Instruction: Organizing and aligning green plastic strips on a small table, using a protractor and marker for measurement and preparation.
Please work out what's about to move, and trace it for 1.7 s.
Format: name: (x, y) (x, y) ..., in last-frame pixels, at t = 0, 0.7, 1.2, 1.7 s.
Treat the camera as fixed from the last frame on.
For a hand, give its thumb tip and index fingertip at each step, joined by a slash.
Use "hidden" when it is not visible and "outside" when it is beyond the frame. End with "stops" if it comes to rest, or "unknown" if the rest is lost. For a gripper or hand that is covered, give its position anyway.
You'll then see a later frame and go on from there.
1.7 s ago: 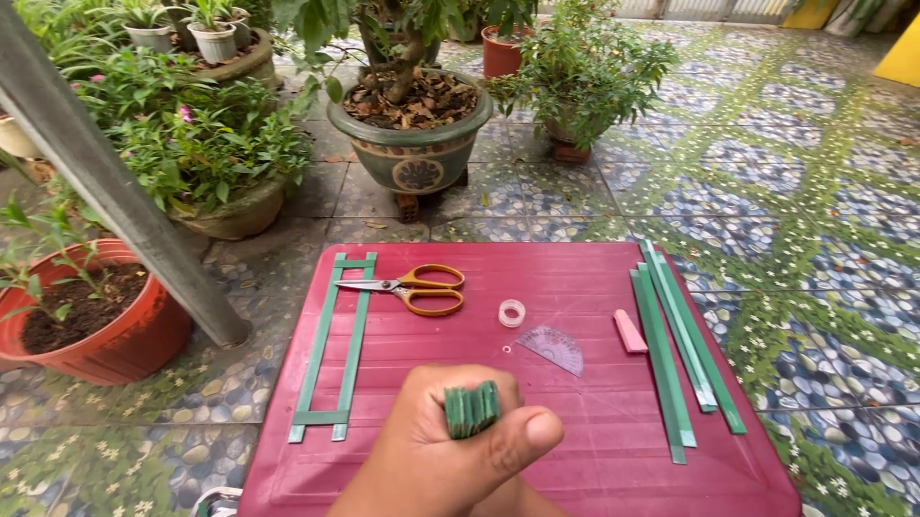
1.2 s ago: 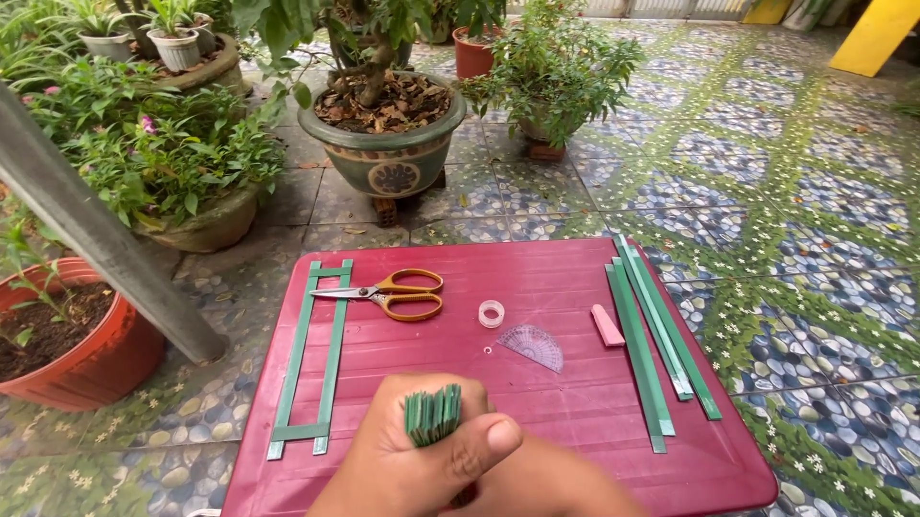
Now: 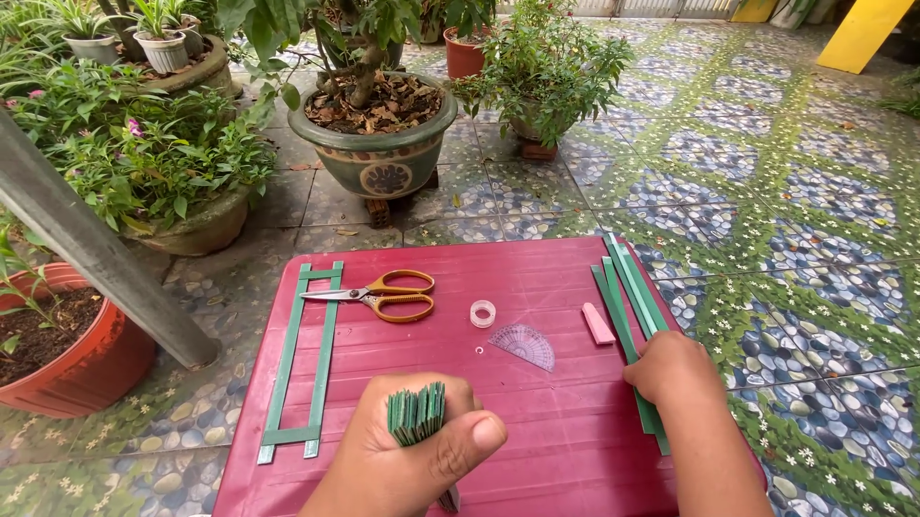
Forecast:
thick bundle of green plastic strips: (420, 421) (423, 420) (420, 412) (403, 403)
pair of green plastic strips: (630, 353) (621, 345) (619, 270) (497, 358)
left hand: (504, 419)/(442, 463) (508, 421)/(451, 464) (497, 409)/(495, 383) (483, 397)/(463, 286)
right hand: (636, 375)/(642, 361) (626, 371)/(639, 353) (636, 321)/(643, 315) (483, 391)/(511, 420)

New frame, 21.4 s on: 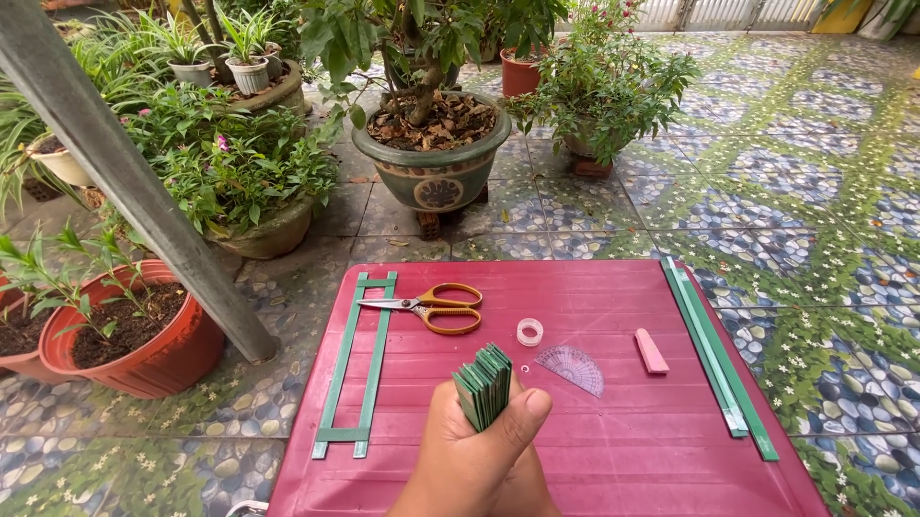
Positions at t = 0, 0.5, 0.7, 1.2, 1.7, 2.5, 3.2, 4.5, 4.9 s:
thick bundle of green plastic strips: (484, 395) (501, 342) (483, 360) (469, 382) (480, 399) (465, 395) (468, 397) (469, 400) (471, 405)
left hand: (547, 394)/(494, 441) (534, 380)/(526, 384) (507, 388)/(510, 377) (493, 403)/(498, 388) (498, 398)/(505, 388) (474, 384)/(490, 370) stops

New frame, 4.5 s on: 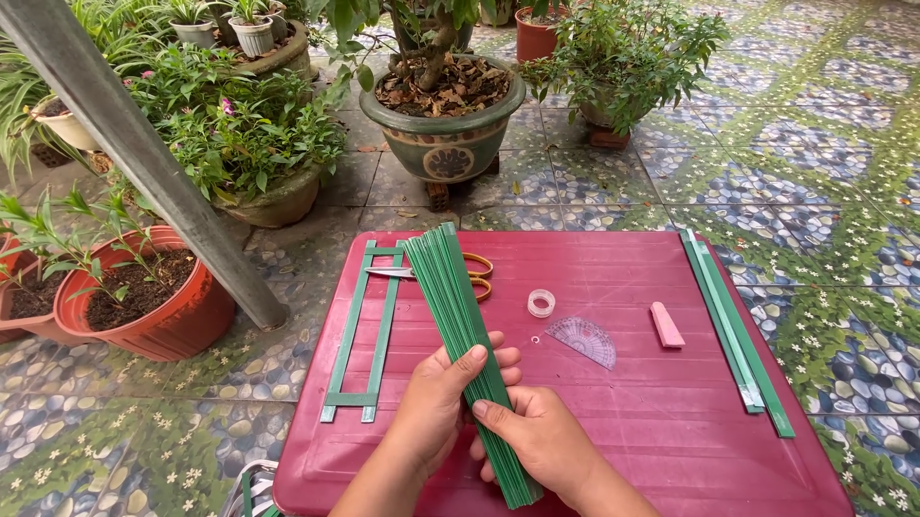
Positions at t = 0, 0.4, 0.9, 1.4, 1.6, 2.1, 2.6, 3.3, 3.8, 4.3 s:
thick bundle of green plastic strips: (477, 365) (478, 370) (479, 373) (485, 373) (485, 372) (485, 371) (481, 365) (529, 351) (481, 357) (479, 371)
left hand: (486, 350)/(499, 336) (487, 350)/(500, 339) (485, 349)/(501, 341) (472, 337)/(502, 335) (481, 342)/(505, 339) (484, 342)/(502, 343) (478, 340)/(504, 335) (544, 397)/(545, 388) (497, 352)/(506, 360) (495, 356)/(499, 352)
right hand: (475, 403)/(479, 428) (479, 399)/(480, 424) (480, 401)/(483, 422) (488, 393)/(478, 413) (488, 392)/(475, 417) (504, 374)/(469, 419) (492, 380)/(477, 413) (477, 408)/(478, 418) (473, 420)/(481, 441) (480, 425)/(491, 443)

